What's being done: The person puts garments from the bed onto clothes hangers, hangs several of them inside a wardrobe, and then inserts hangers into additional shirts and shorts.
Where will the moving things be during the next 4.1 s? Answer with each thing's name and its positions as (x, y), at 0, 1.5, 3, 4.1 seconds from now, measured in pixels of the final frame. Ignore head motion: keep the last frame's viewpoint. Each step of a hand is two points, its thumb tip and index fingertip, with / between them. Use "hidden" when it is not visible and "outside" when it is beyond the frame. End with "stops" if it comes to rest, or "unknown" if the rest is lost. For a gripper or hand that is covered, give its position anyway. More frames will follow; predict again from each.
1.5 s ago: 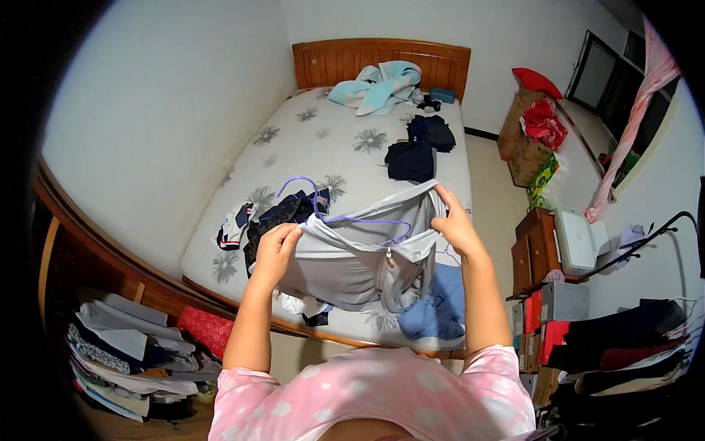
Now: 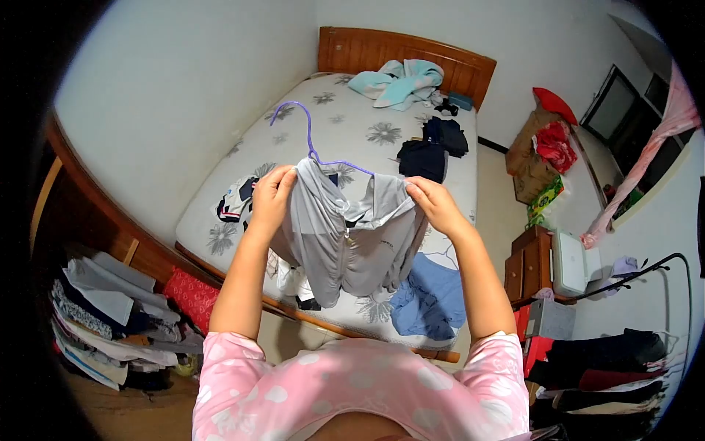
gray zip jacket: (352, 237) (374, 231) (477, 263) (428, 293)
purple hanger: (315, 160) (397, 107) (576, 232) (450, 253)
left hand: (294, 173)/(295, 170) (307, 142)/(307, 139) (418, 292)/(425, 301) (373, 317)/(371, 315)
right hand: (408, 189)/(404, 185) (504, 209)/(502, 190) (570, 272)/(566, 283) (478, 272)/(478, 279)

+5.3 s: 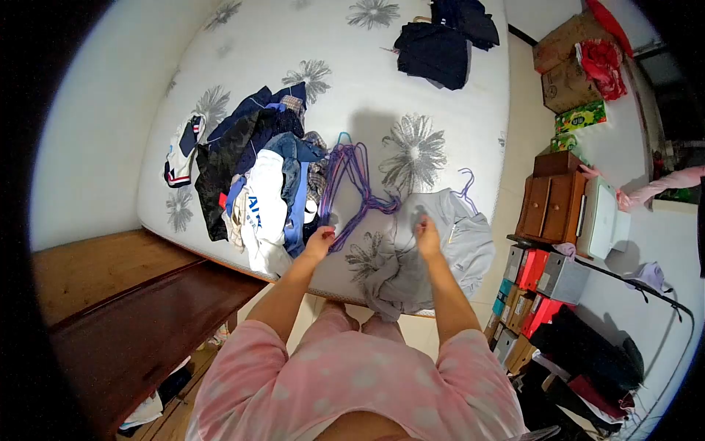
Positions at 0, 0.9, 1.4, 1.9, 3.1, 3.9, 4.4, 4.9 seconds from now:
white T-shirt with blue lettering: (266, 209) (266, 209) (266, 209) (266, 209) (255, 211) (292, 327) (437, 379) (444, 361)
purple hanger: hidden hidden (337, 231) (283, 266) (361, 252) (412, 340) (541, 390) (514, 362)
left hand: (333, 237)/(332, 230) (298, 241)/(299, 235) (264, 245)/(278, 227) (227, 234)/(248, 221) (276, 212)/(276, 207) (405, 422)/(409, 406) (434, 412)/(423, 406) (446, 387)/(439, 381)
right hand: (417, 227)/(420, 218) (382, 205)/(378, 202) (361, 234)/(354, 227) (335, 228)/(348, 213) (368, 244)/(360, 243) (391, 341)/(391, 330) (546, 389)/(532, 386) (513, 365)/(499, 362)

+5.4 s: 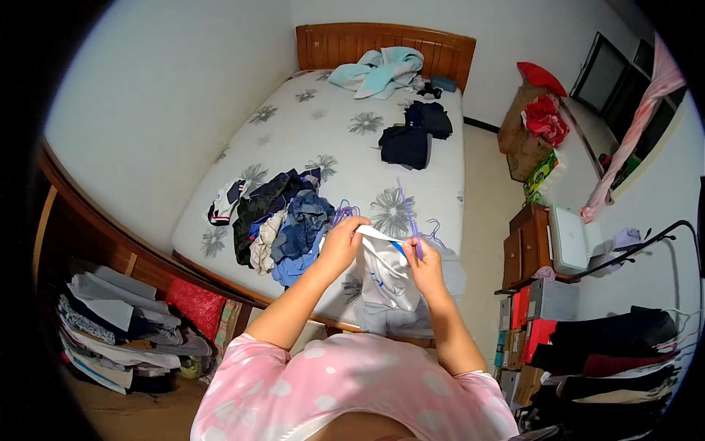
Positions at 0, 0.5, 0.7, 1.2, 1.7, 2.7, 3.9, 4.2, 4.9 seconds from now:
white T-shirt with blue lettering: (383, 270) (394, 278) (384, 277) (364, 257) (374, 270) (386, 274) (375, 261) (369, 260) (390, 264)
purple hanger: (414, 229) (418, 227) (412, 230) (442, 269) (404, 266) (413, 257) (370, 216) (346, 207) (372, 225)
left hand: (360, 231)/(364, 223) (387, 271)/(398, 266) (378, 237)/(386, 239) (345, 209)/(356, 213) (377, 244)/(370, 241) (388, 254)/(384, 247) (365, 225)/(363, 225) (343, 213)/(343, 222) (358, 228)/(356, 229)
right hand: (404, 246)/(406, 247) (411, 240)/(411, 240) (420, 239)/(415, 233) (449, 273)/(444, 271) (405, 267)/(401, 263) (420, 249)/(417, 244) (399, 247)/(401, 245) (421, 257)/(417, 245) (449, 271)/(439, 243)

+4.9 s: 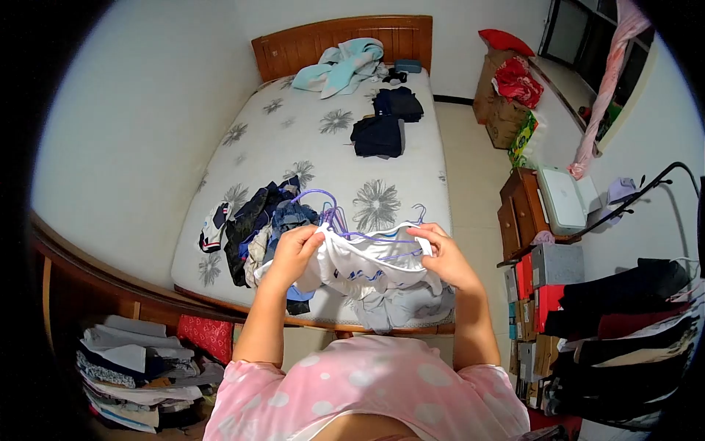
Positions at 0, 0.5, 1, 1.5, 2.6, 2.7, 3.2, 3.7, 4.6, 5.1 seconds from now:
white T-shirt with blue lettering: (363, 265) (357, 263) (359, 266) (362, 263) (356, 276) (357, 278) (364, 296) (423, 323) (413, 271) (409, 269)
purple hanger: (336, 229) (330, 227) (327, 227) (352, 212) (355, 226) (358, 229) (411, 254) (501, 269) (428, 217) (420, 218)
left hand: (322, 235)/(322, 236) (320, 234)/(321, 236) (318, 235)/(320, 236) (319, 241)/(318, 228) (298, 253)/(299, 252) (301, 257)/(301, 255) (332, 316)/(332, 298) (378, 333)/(389, 329) (375, 286)/(374, 289) (376, 263)/(370, 266)
right hand: (426, 261)/(409, 234) (409, 243)/(406, 227) (410, 242)/(402, 235) (420, 237)/(423, 229) (415, 247)/(419, 238) (417, 251)/(422, 244) (446, 302)/(454, 309) (514, 340)/(515, 353) (455, 241)/(463, 250) (441, 240)/(447, 244)

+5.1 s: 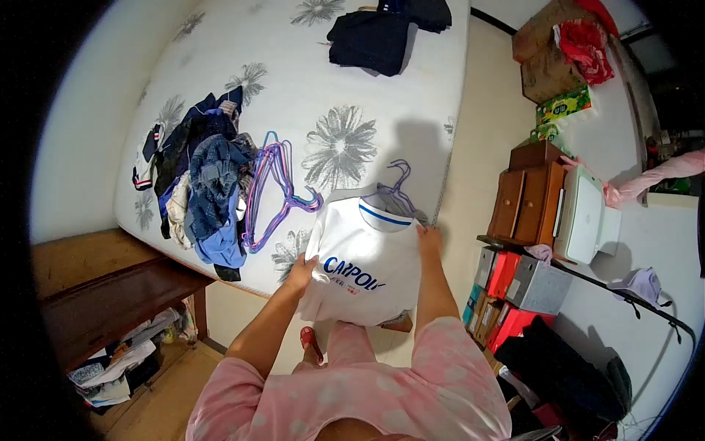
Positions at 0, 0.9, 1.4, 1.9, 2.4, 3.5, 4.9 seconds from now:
gray zip jacket: (363, 196) (353, 204) (299, 218) (187, 310) (135, 341) (130, 339) (103, 313)
purple hanger: (393, 187) (385, 197) (299, 279) (183, 432) (137, 431) (73, 367) hidden
blue and gray garment: hidden hidden hidden (154, 425) (132, 438) (101, 390) (92, 378)
white T-shirt with blue lettering: (361, 265) (355, 269) (297, 354) outside outside hidden hidden
purple hanger: (397, 191) (388, 200) (296, 305) outside outside hidden hidden
left hand: (316, 257)/(310, 252) (312, 263)/(311, 259) (269, 311)/(271, 303) (212, 381)/(210, 372) (173, 426)/(167, 416) (96, 388)/(88, 381) unknown
right hand: (418, 226)/(425, 232) (386, 212)/(390, 207) (306, 302)/(310, 296) outside outside unknown

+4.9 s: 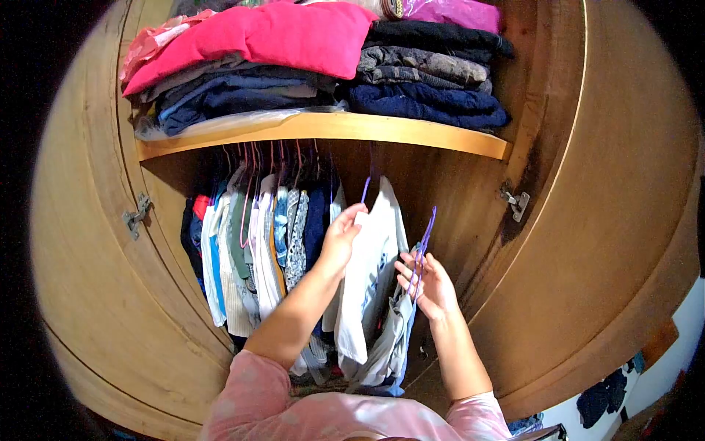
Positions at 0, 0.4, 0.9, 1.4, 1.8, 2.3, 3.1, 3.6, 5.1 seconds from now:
gray zip jacket: (391, 336) (389, 326) (383, 327) (353, 349) (338, 369) (358, 364) (369, 274) (353, 270) (342, 325)
purple hanger: (420, 254) (414, 255) (405, 259) (388, 269) (361, 258) (385, 255) (366, 186) (346, 181) hidden
blue and gray garment: (397, 369) (402, 353) (395, 354) (373, 345) (367, 330) (382, 341) (402, 291) (392, 288) (351, 284)
purple hanger: (424, 255) (417, 256) (408, 260) (392, 269) (366, 259) (390, 255) (419, 223) (405, 218) (326, 190)
white T-shirt with blue lettering: (369, 270) (357, 266) (335, 268) stops
purple hanger: (363, 198) (356, 187) (335, 186) (336, 188) (336, 188) (336, 188) (336, 188) (336, 188) hidden
left hand: (361, 226)/(364, 208) (353, 211)/(354, 196) (334, 215)/(333, 198) (374, 328)/(357, 294) (361, 331)/(367, 310) (382, 310)/(393, 306) (370, 203)/(377, 200) (351, 198)/(354, 195) (342, 286)/(331, 266)
right hand: (430, 255)/(415, 255) (419, 259)/(408, 259) (410, 263)/(399, 262) (405, 262)/(384, 266) (373, 283)/(370, 274) (374, 342)/(392, 310) (416, 302)/(418, 268) (407, 291)/(407, 259) (322, 228)/(325, 202)

